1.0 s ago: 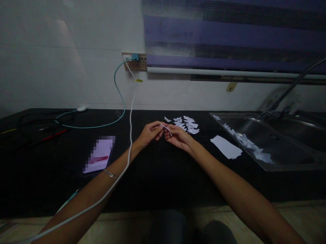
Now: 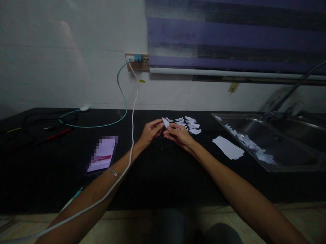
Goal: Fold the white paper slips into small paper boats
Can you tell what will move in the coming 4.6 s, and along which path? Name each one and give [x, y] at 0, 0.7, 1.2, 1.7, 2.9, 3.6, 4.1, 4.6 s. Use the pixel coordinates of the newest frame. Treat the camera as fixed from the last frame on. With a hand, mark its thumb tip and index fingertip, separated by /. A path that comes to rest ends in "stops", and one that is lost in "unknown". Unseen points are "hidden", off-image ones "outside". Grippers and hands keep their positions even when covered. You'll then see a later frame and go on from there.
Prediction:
small folded white paper boat: [166, 123] [165, 125] [166, 130] [168, 132] [165, 130] [169, 126] stops
left hand: [164, 124]/[166, 122] [166, 125]/[164, 126] [167, 128]/[167, 131] [169, 133]/[171, 133] [170, 129]/[165, 138] [169, 133]/[168, 123] [167, 131]/[167, 127] [166, 129]/[165, 127]
right hand: [166, 128]/[166, 128] [166, 128]/[164, 131] [166, 132]/[164, 134] [168, 133]/[165, 129] [169, 130]/[167, 129] [172, 125]/[173, 124] [171, 127]/[170, 122] [170, 128]/[169, 126]

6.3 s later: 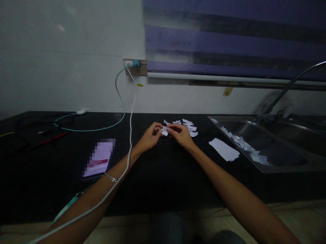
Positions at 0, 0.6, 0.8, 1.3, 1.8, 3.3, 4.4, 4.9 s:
right hand: [167, 129]/[166, 128] [166, 130]/[166, 132] stops

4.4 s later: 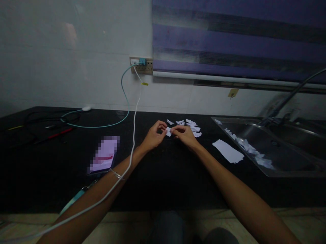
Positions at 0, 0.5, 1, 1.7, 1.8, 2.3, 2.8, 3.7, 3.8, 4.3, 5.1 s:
left hand: [167, 131]/[166, 127] [169, 131]/[168, 129] [167, 130]/[165, 136] [166, 125]/[167, 136] [169, 128]/[168, 135] [169, 131]/[169, 128] [166, 126]/[168, 128] [170, 130]/[169, 140] [170, 131]/[169, 140] [170, 130]/[167, 140] [169, 133]/[166, 140]

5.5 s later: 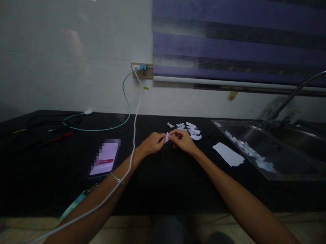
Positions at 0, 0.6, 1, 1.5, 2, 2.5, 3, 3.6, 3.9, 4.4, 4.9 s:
small folded white paper boat: [167, 137] [168, 135] [169, 135] [170, 135] [168, 137] [167, 138] [169, 138] [173, 129] [170, 131] [168, 135] [167, 132]
left hand: [167, 139]/[167, 143] [166, 138]/[166, 141] [168, 138]/[167, 140] [170, 129]/[171, 145] [168, 132]/[170, 143] [173, 140]/[168, 150] [170, 136]/[169, 144] [164, 128]/[164, 135] [170, 132]/[167, 138] [166, 131]/[164, 137] [165, 127]/[163, 135]
right hand: [168, 137]/[169, 138] [168, 137]/[168, 136] [170, 136]/[170, 138] [170, 136]/[171, 140] [169, 136]/[166, 137] [169, 138]/[169, 139] [168, 136]/[169, 137] [174, 128]/[174, 131] [171, 130]/[172, 131] [169, 133]/[170, 134] [169, 133]/[170, 136]

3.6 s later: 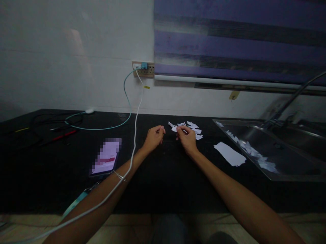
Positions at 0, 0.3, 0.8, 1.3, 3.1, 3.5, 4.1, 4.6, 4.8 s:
small folded white paper boat: [174, 129] [171, 130] [169, 134] [168, 132] [167, 134] [168, 135] [170, 129] [173, 125] [178, 124]
left hand: [165, 127]/[165, 135] [171, 131]/[168, 137] [167, 130]/[165, 137] [166, 127]/[164, 135] [169, 132]/[165, 144] [168, 131]/[168, 144] [168, 130]/[169, 141] [170, 134]/[169, 144] [170, 133]/[168, 144]
right hand: [175, 128]/[175, 131] [172, 129]/[173, 131] [170, 132]/[171, 134] [170, 133]/[171, 136] [168, 135]/[167, 135] [168, 136]/[168, 134] [175, 131]/[173, 132] [174, 126]/[172, 126] [179, 120]/[177, 120]

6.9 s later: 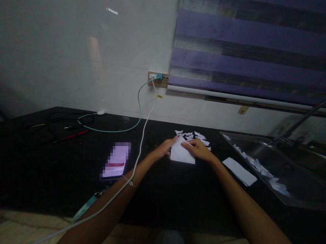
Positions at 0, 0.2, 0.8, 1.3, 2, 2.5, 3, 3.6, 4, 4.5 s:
white paper slip: [185, 157] [185, 161] [190, 160] [222, 171] stops
left hand: [177, 136]/[180, 147] [181, 142]/[181, 151] [178, 140]/[184, 149] [184, 144]/[183, 149] [178, 136]/[179, 148] [180, 140]/[179, 149] [180, 142]/[175, 152] [179, 141]/[174, 150] [180, 142]/[177, 147] [178, 143]/[177, 141]
right hand: [183, 144]/[186, 153] [184, 146]/[184, 153] [184, 147]/[186, 150] [186, 152]/[188, 154] [202, 141]/[205, 147] [179, 147]/[179, 150] [179, 147]/[182, 152] [178, 150]/[181, 155] [182, 144]/[181, 147] [183, 145]/[183, 142]

